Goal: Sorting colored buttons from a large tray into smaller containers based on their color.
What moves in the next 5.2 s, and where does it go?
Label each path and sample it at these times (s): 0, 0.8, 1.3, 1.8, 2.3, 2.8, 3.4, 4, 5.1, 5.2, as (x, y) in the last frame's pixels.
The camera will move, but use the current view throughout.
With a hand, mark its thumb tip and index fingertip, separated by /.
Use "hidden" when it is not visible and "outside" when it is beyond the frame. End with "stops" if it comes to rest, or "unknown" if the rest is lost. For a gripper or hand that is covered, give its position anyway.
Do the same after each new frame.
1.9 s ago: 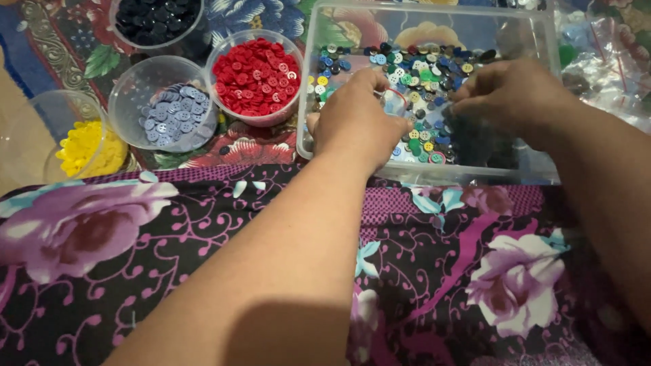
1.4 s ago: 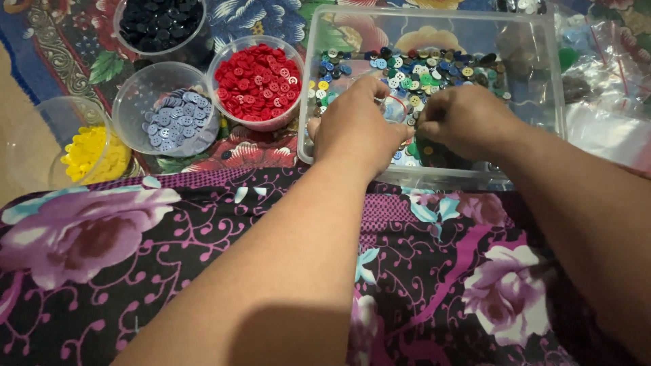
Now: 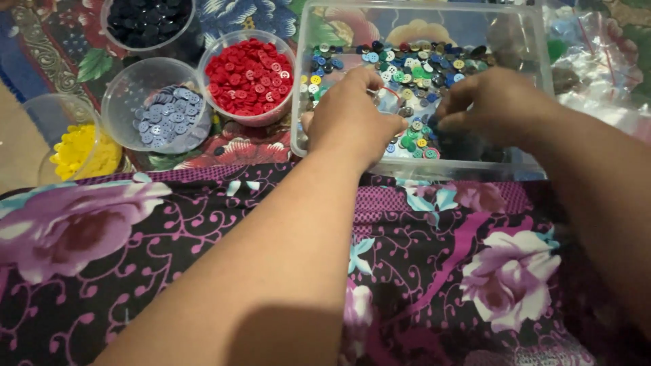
right hand: (449, 130)/(446, 123) (427, 79)/(421, 75) (424, 131)/(421, 126) (419, 95)/(420, 96) (424, 90)/(423, 53) (442, 125)/(424, 119) (472, 100)/(463, 92) (437, 108)/(440, 98) (429, 64)/(432, 69) (428, 63)/(429, 64)

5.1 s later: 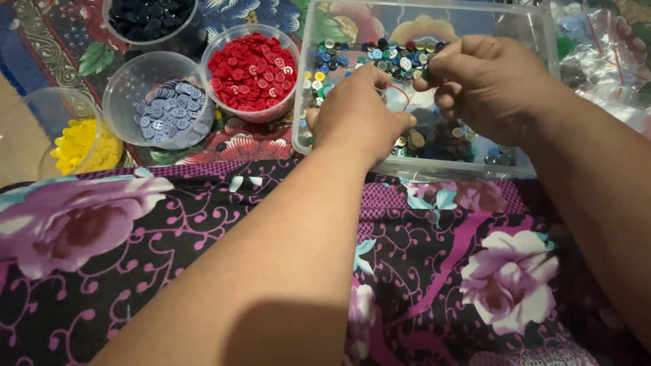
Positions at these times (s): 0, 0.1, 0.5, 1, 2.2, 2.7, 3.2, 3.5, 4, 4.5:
right hand: (435, 62)/(438, 67) (434, 60)/(436, 61) (426, 71)/(418, 57) (413, 77)/(416, 59) (423, 73)/(425, 54) (476, 95)/(479, 89) (427, 72)/(424, 67) (475, 74)/(471, 70) (459, 101)/(470, 104) (427, 68)/(430, 78)

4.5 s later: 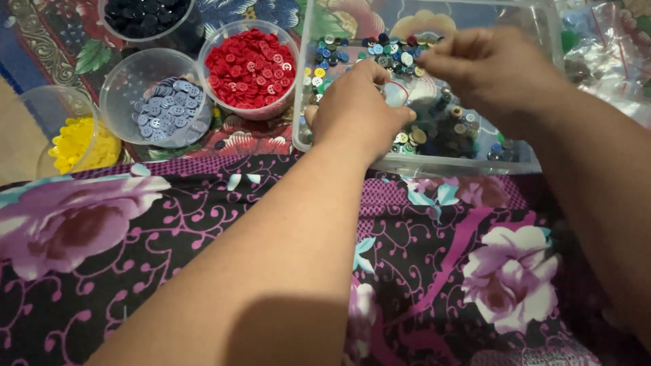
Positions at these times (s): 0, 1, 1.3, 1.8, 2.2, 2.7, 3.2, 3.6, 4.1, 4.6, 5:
small clear zip bag: (394, 95) (394, 93) (394, 93) (395, 93) (393, 96) (395, 93) (393, 96) (393, 98) (382, 97) stops
left hand: (407, 117)/(387, 87) (407, 117)/(388, 84) (406, 116)/(387, 84) (408, 116)/(388, 86) (407, 117)/(385, 87) (408, 116)/(388, 86) (397, 118)/(386, 87) (405, 119)/(383, 88) (397, 118)/(375, 89) stops
right hand: (426, 62)/(429, 72) (460, 63)/(462, 58) (451, 105)/(457, 106) (426, 98)/(429, 84) (428, 82)/(428, 84) (420, 97)/(425, 94) (403, 67)/(397, 68) (441, 88)/(441, 51) (484, 80)/(471, 63) (493, 100)/(484, 78) (471, 95)/(463, 101)

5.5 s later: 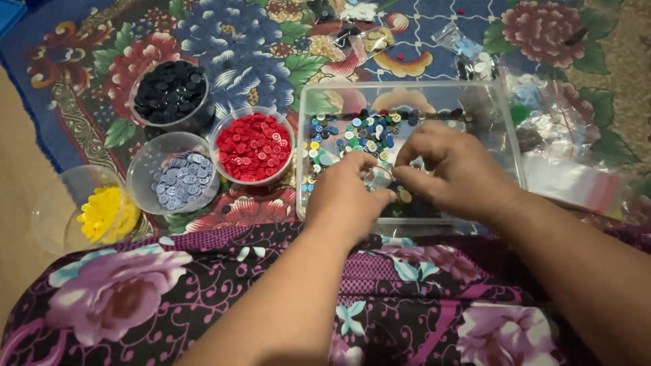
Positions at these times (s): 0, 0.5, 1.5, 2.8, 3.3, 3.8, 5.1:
small clear zip bag: (377, 178) (381, 183) (370, 168) (374, 174) (379, 174) (383, 176) (372, 164)
left hand: (385, 197)/(372, 169) (383, 203)/(381, 173) (376, 184)/(365, 165) (380, 191)/(366, 167) (384, 195)/(374, 168) (382, 193)/(370, 167) (374, 179)/(366, 158)
right hand: (402, 174)/(405, 172) (387, 187)/(394, 185) (405, 130)/(396, 123) (442, 137)/(440, 136) (391, 179)/(393, 180) (413, 142)/(409, 137) (388, 136)/(384, 137)

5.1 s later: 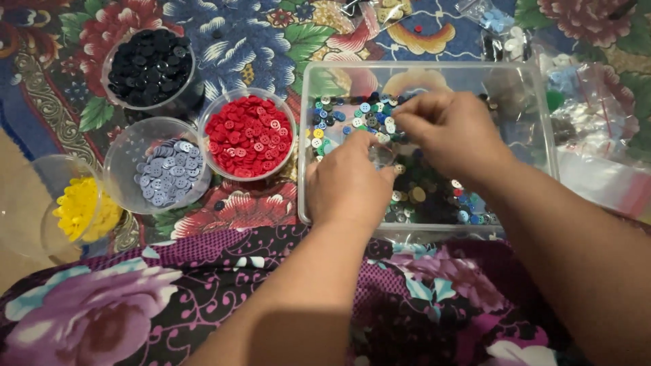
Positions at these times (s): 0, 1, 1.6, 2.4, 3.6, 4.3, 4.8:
left hand: (385, 174)/(375, 148) (385, 173)/(371, 147) (387, 163)/(369, 136) (384, 171)/(373, 146) (384, 168)/(368, 145) (384, 167)/(367, 142) (392, 174)/(379, 145)
right hand: (401, 124)/(396, 124) (412, 118)/(413, 119) (431, 96)/(429, 99) (406, 116)/(406, 108) (378, 105)/(370, 95) (428, 113)/(422, 110) (415, 136)/(409, 141)

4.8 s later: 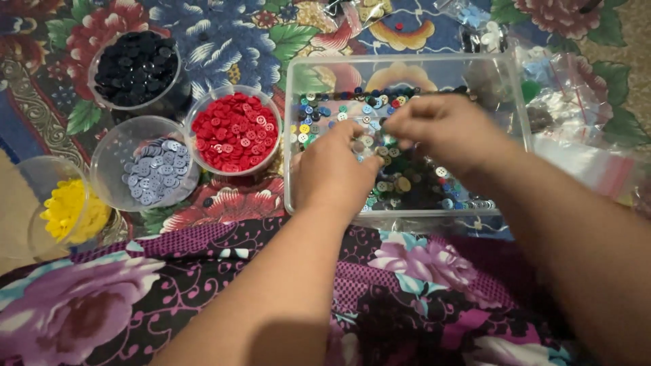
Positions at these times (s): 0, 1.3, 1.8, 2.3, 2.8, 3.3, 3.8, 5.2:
small clear zip bag: (364, 144) (368, 147) (379, 146) (378, 138) (378, 160) (370, 141) hidden hidden
left hand: (371, 163)/(359, 137) (355, 171)/(362, 151) (364, 170)/(371, 154) (360, 168)/(371, 158) (379, 183)/(367, 166) (368, 152)/(355, 146) (376, 169)/(355, 163) (362, 157)/(362, 156)
right hand: (393, 126)/(387, 131) (379, 132)/(386, 139) (387, 153)/(392, 159) (409, 148)/(406, 123) (390, 172)/(379, 155) (401, 155)/(400, 151) (355, 116)/(358, 106) (368, 160)/(367, 172)

